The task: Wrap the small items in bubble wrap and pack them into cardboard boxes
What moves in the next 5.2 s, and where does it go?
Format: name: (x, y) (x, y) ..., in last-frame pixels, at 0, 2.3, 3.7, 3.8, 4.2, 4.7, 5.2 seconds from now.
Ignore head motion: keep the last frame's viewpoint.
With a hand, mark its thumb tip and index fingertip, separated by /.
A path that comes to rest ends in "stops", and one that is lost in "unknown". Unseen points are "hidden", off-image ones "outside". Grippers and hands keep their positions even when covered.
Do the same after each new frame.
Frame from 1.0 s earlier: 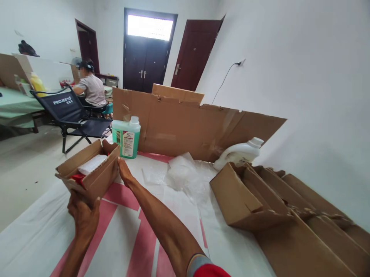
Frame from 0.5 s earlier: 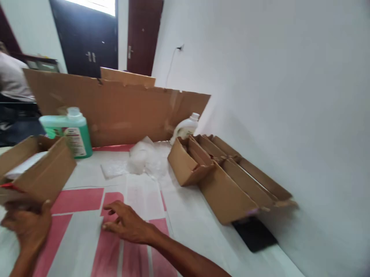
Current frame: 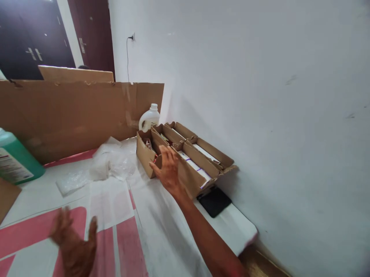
cardboard box with red snack packets: (150, 152) (116, 197) (115, 214) stops
bubble wrap sheet: (102, 166) (58, 205) outside outside outside outside outside
left hand: (103, 215)/(78, 201) (66, 219)/(66, 231) outside outside outside outside outside
right hand: (152, 162)/(157, 149) (140, 212)/(142, 196) outside outside outside outside (105, 258)/(115, 252)

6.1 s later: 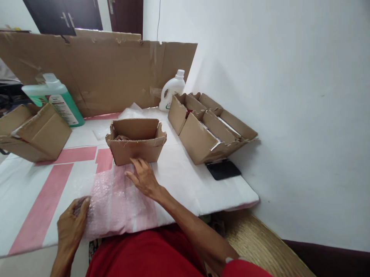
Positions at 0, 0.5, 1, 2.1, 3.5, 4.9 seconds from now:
bubble wrap sheet: (113, 200) (143, 197) (143, 197) (143, 197) (140, 192) (150, 187)
left hand: (90, 198)/(90, 199) (107, 200)/(108, 184) (148, 200)/(144, 184) (128, 204)/(121, 183) (121, 201)/(117, 203) (137, 205)/(142, 204)
right hand: (122, 175)/(122, 163) (109, 203)/(110, 183) (156, 202)/(159, 181) (159, 194)/(167, 173) (168, 189)/(169, 196) (151, 210)/(153, 190)

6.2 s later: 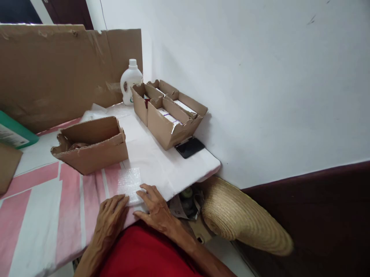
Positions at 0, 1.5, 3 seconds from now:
bubble wrap sheet: (129, 186) (130, 183) (91, 142)
left hand: (123, 208)/(129, 199) (124, 188)/(128, 176) (56, 177)/(45, 167)
right hand: (137, 208)/(137, 193) (136, 186)/(131, 186) (108, 126)/(108, 128)

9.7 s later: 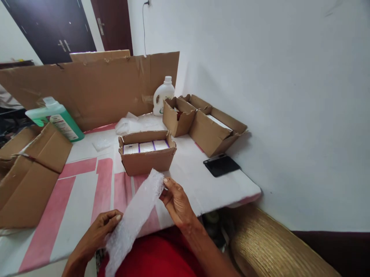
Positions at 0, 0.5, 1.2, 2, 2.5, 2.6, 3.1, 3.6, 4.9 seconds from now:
bubble wrap sheet: (134, 219) (143, 209) (133, 212) (144, 206) (144, 206) (144, 206) (144, 215) (142, 217) (138, 196)
left hand: (122, 215)/(122, 223) (147, 206)/(149, 202) (136, 177)/(135, 181) (139, 209)/(138, 192) (113, 209)/(103, 191) (110, 220)/(101, 196) (115, 239)/(120, 218) (110, 236)/(115, 221) (130, 218)/(127, 198)
right hand: (164, 179)/(163, 184) (148, 199)/(154, 204) (164, 208)/(169, 217) (120, 216)/(122, 189) (158, 197)/(163, 177) (164, 206)/(164, 182) (176, 230)/(166, 206) (175, 217)/(170, 211) (143, 215)/(145, 190)

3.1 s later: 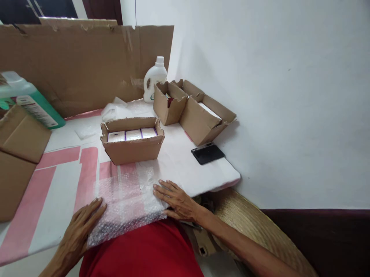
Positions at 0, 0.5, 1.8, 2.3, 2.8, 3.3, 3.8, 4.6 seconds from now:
bubble wrap sheet: (127, 205) (124, 208) (121, 186) (128, 187) (140, 192) (146, 188) (148, 190) (154, 188)
left hand: (100, 228)/(104, 207) (94, 225)/(99, 211) (116, 206)/(112, 188) (106, 203)/(113, 197) (131, 213)/(128, 186) (131, 201)/(128, 202) (136, 217)/(137, 200) (136, 204)/(139, 194)
right hand: (161, 215)/(152, 193) (160, 204)/(156, 198) (128, 203)/(131, 179) (144, 191)/(149, 169) (145, 204)/(143, 208) (152, 205)/(151, 210) (147, 212)/(145, 196) (158, 202)/(154, 204)

